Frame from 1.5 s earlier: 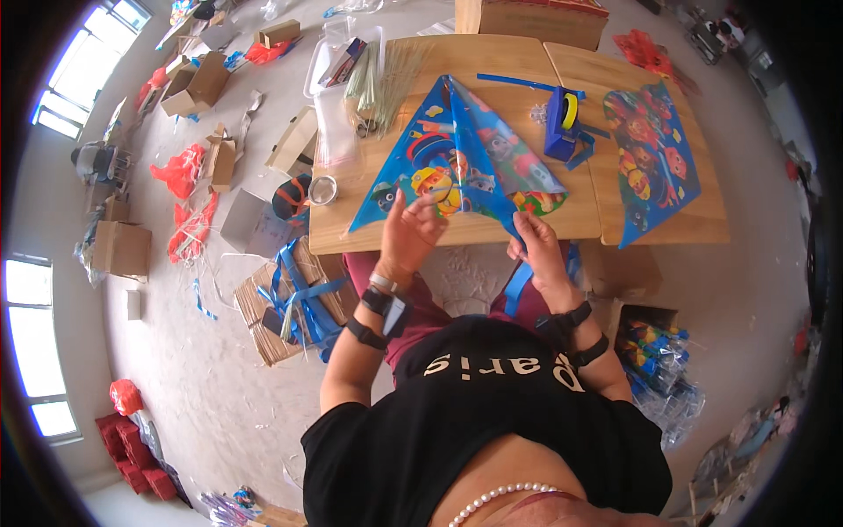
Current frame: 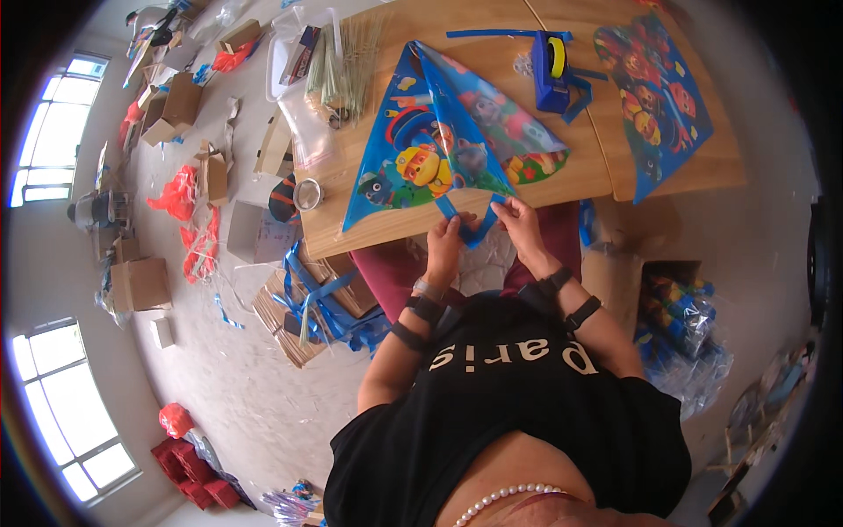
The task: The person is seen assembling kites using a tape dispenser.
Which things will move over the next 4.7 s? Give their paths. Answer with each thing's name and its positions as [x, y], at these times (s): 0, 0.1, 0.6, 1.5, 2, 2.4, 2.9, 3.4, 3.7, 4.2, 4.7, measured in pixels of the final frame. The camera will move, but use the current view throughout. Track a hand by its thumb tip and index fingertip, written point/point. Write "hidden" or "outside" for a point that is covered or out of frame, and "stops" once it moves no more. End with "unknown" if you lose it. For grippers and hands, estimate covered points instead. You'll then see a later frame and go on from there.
blue plastic ribbon strip: [474, 237] [478, 228] [484, 219] [485, 212] [484, 210] [490, 220] stops
left hand: [459, 215]/[468, 215] [460, 212]/[467, 208] [487, 206]/[485, 210] [483, 204]/[478, 212] [479, 209]/[474, 193] [476, 221]/[490, 197] stops
right hand: [493, 204]/[494, 208] [495, 206]/[496, 210] [505, 198]/[507, 200] [512, 211]/[501, 193] [512, 213]/[499, 194] [514, 211]/[502, 190] [516, 210]/[507, 186] [513, 207]/[502, 187] [557, 116]/[559, 111] [562, 87]/[561, 92] [563, 95]/[560, 98]

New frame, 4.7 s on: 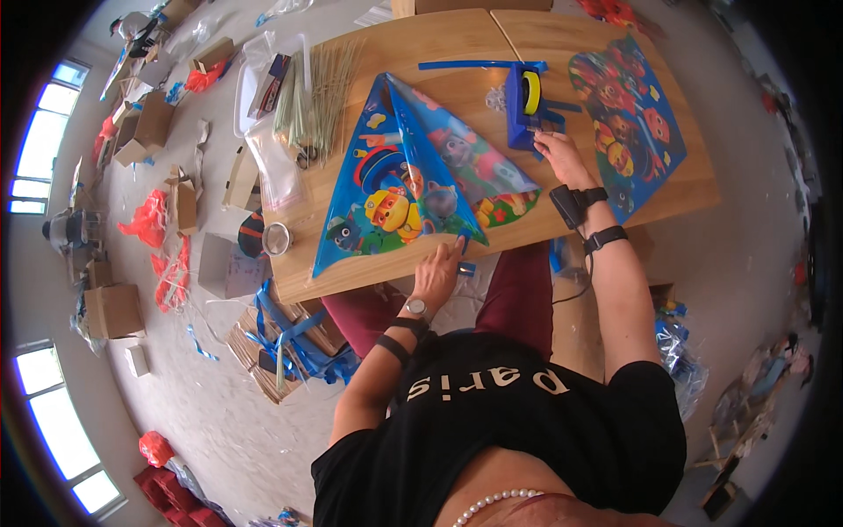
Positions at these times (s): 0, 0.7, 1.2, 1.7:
small piece of clear tape: [533, 130] [475, 219] [469, 231] [468, 230]
right hand: [535, 132]/[532, 134] [484, 213]/[475, 219] [482, 225]/[469, 230] [475, 227]/[467, 229]

